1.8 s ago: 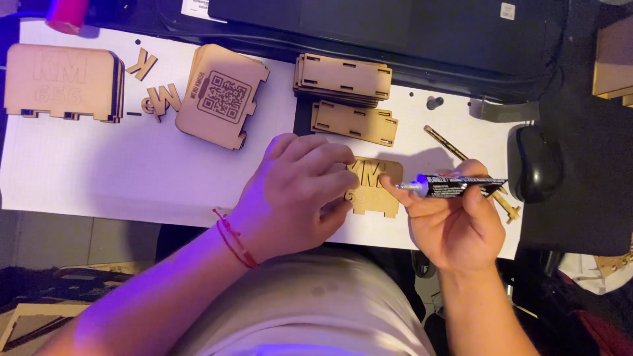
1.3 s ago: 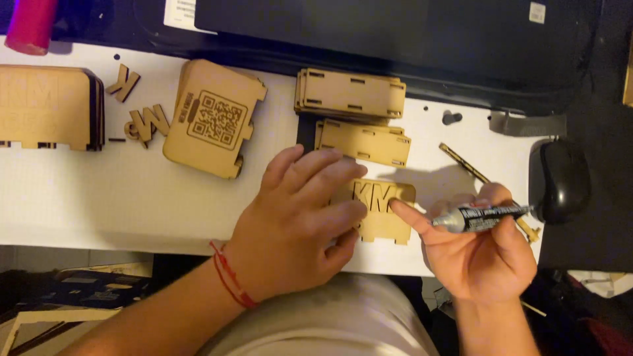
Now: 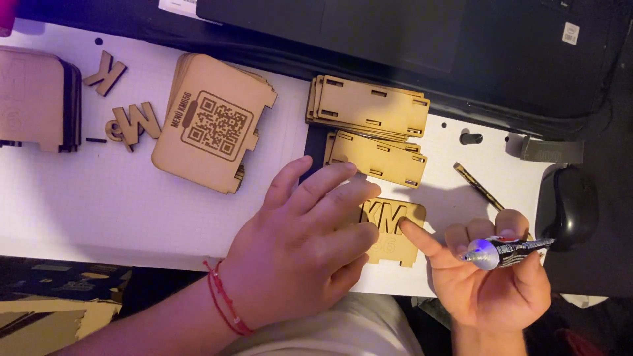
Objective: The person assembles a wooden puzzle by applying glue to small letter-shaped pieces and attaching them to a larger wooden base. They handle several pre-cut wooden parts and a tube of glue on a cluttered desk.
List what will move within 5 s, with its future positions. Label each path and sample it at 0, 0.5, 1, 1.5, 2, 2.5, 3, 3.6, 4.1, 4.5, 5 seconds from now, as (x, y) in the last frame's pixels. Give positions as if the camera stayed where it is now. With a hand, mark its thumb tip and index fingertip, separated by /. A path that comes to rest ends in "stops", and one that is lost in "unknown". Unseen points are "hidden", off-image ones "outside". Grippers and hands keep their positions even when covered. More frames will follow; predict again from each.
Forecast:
black glue tube: (504, 252) (506, 251) (506, 251) (508, 249) (510, 252) (492, 204) (534, 268) (514, 355) outside outside outside
small wooden number 6: (115, 131) (115, 131) (115, 131) (115, 131) (115, 131) hidden hidden (131, 245) outside outside outside
left hand: (359, 247)/(358, 244) (357, 246)/(357, 244) (359, 247)/(355, 245) (355, 252)/(358, 260) (337, 269)/(362, 264) outside/(34, 227) (91, 157)/(76, 136) (100, 256)/(123, 253) outside outside outside
right hand: (531, 257)/(505, 244) (533, 256)/(508, 243) (532, 257)/(508, 242) (532, 256)/(508, 242) (536, 260)/(517, 244) (510, 208)/(491, 207) (551, 285)/(551, 261) outside/(546, 345) outside outside outside

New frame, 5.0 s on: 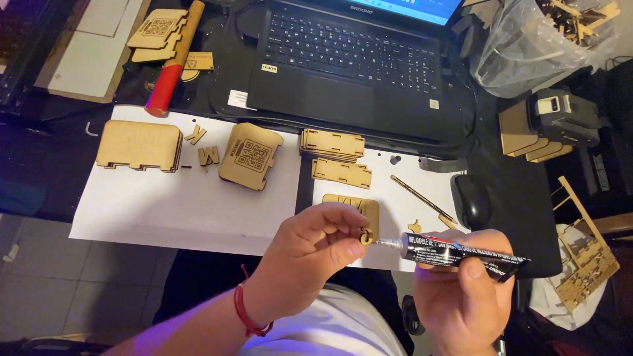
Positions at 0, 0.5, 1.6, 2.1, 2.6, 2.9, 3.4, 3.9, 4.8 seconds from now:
black glue tube: (455, 255) (449, 259) (447, 250) (445, 255) (448, 261) (448, 265) (455, 261) (451, 259) (453, 270)
small wooden number 6: (366, 236) (365, 243) (365, 239) (367, 242) (368, 245) (365, 248) stops
left hand: (360, 248)/(367, 227) (358, 250)/(368, 231) (358, 248)/(366, 228) (362, 251)/(363, 231) (362, 254)/(365, 238) (360, 252)/(363, 238) (357, 254)/(366, 237) (361, 260)/(360, 237) (356, 259)/(362, 241)
right hand: (470, 265)/(454, 251) (460, 265)/(451, 250) (455, 254)/(444, 240) (453, 261)/(440, 246) (455, 267)/(445, 255) (456, 270)/(445, 258) (461, 269)/(453, 256) (457, 267)/(451, 251) (457, 281)/(454, 258)

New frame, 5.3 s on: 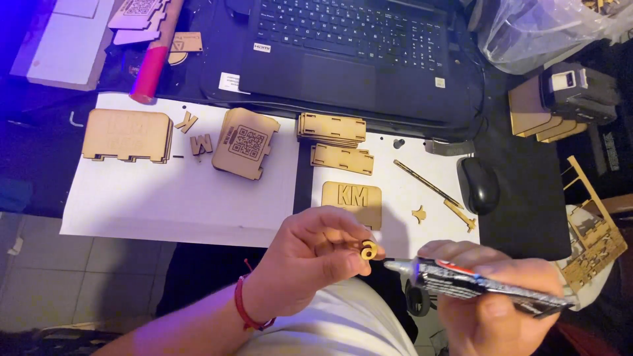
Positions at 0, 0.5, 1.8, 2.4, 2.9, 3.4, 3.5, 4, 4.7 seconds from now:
black glue tube: (475, 284) (477, 293) (543, 204) (484, 220) (512, 252) (451, 223) (448, 215) (436, 195) (438, 195)
small wooden number 6: (368, 250) (374, 258) (330, 236) hidden hidden (351, 225) (355, 225) hidden hidden
left hand: (361, 259)/(362, 235) (369, 270)/(365, 246) (329, 236)/(337, 229) (393, 274)/(405, 271) (417, 181)/(420, 184) (350, 231)/(350, 224) (356, 230)/(352, 225) (368, 220)/(356, 217) (369, 217)/(359, 211)
right hand: (492, 302)/(484, 276) (486, 314)/(479, 280) (560, 218)/(535, 216) (493, 233)/(490, 229) (526, 270)/(517, 256) (456, 238)/(457, 231) (455, 232)/(455, 226) (443, 209)/(443, 207) (445, 206)/(444, 204)

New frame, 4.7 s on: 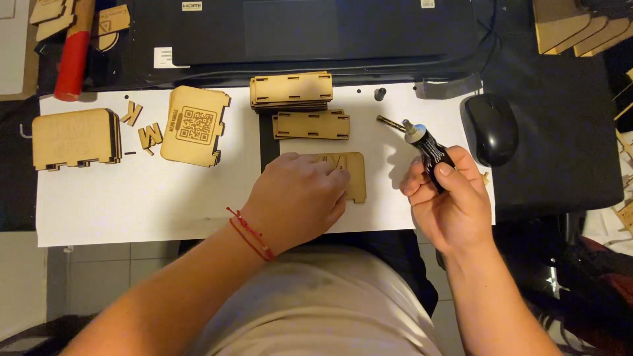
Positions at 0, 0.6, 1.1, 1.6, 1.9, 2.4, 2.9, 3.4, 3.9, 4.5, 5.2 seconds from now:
black glue tube: (431, 154) (427, 157) (383, 168) (381, 161) (403, 142) (412, 153) (417, 152) (433, 148) (454, 139) (452, 140) (449, 140)
small wooden number 6: hidden (339, 188) (339, 184) (339, 181) (336, 178) (337, 181) (339, 183) (336, 171) (338, 173) (339, 177) (340, 186)
left hand: (345, 193)/(335, 187) (330, 197)/(328, 191) (333, 205)/(331, 195) (334, 211)/(337, 192) (332, 200)/(326, 189) (334, 207)/(332, 188) (337, 212)/(337, 187) (328, 196)/(333, 174) (332, 199)/(331, 188) (336, 199)/(336, 184) (333, 200)/(339, 187)
right hand: (440, 168)/(439, 165) (438, 176)/(432, 166) (402, 179)/(396, 175) (400, 172)/(392, 165) (419, 159)/(414, 146) (422, 167)/(417, 156) (428, 167)/(422, 152) (438, 165)/(430, 149) (442, 145)/(438, 145) (442, 141)/(439, 144) (446, 134)/(441, 143)

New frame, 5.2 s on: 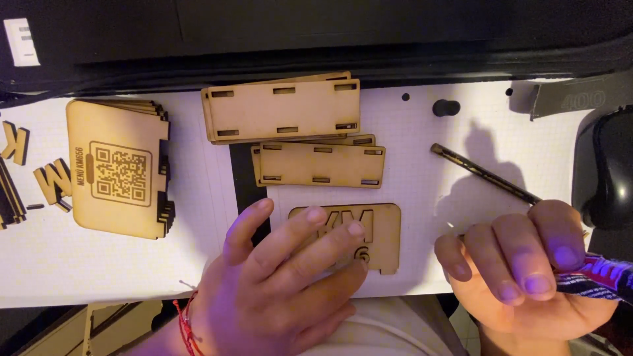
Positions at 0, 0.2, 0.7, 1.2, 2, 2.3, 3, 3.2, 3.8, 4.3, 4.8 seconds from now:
black glue tube: (595, 277) (594, 275) (610, 284) (623, 284) (609, 274) (610, 280) (606, 277) (587, 272) (528, 216) (545, 199) (547, 205)
small light wood sliver: (63, 206) (63, 206) (63, 206) (63, 206) (63, 206) (63, 206) (63, 206) (59, 208) (45, 215) (32, 222) (38, 236)
wooden letter M: (53, 182) (53, 182) (53, 182) (53, 182) (53, 182) (53, 182) (53, 182) (53, 182) (53, 182) (32, 188) (21, 196)
left hand: (353, 301)/(361, 271) (353, 302)/(360, 272) (331, 315)/(335, 292) (269, 297)/(302, 295) (316, 280)/(314, 280) (318, 276)/(313, 275) (296, 293)/(310, 289) (294, 324)/(307, 314) outside outside (30, 231)/(7, 210)
right hand: (594, 267)/(568, 267) (604, 269)/(569, 266) (588, 285)/(576, 280) (593, 301)/(576, 286) (585, 290)/(570, 273) (588, 292)/(568, 274) (586, 291)/(566, 274) (580, 284)/(570, 267) (540, 203)/(535, 215) (547, 226)/(532, 206) (546, 235)/(520, 215)

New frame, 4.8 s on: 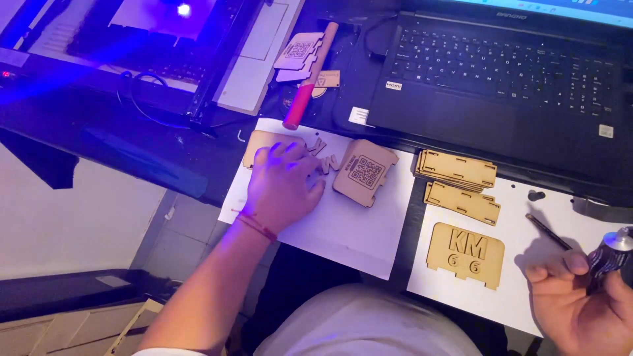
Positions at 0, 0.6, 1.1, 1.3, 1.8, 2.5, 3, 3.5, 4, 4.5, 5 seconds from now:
black glue tube: (609, 259) (611, 263) (576, 259) (577, 265) (578, 263) (620, 264) outside (617, 281) (607, 262) (605, 260) hidden
left hand: (323, 179)/(317, 168) (310, 182)/(306, 187) (302, 193)/(297, 185) (331, 188)/(323, 183) outside (370, 113)/(359, 117) (321, 172)/(313, 175) (286, 188)/(297, 181) (275, 174)/(279, 144) (322, 162)/(326, 163) (320, 166)/(331, 162)
right hand: (611, 278)/(592, 268) (613, 278)/(599, 266) (590, 270)/(586, 259) (582, 276)/(579, 268) (586, 274)/(588, 261) outside/(616, 269) outside/(623, 251) (627, 333)/(611, 279) (615, 282)/(597, 272) (616, 275)/(596, 267) (570, 251)/(564, 263)

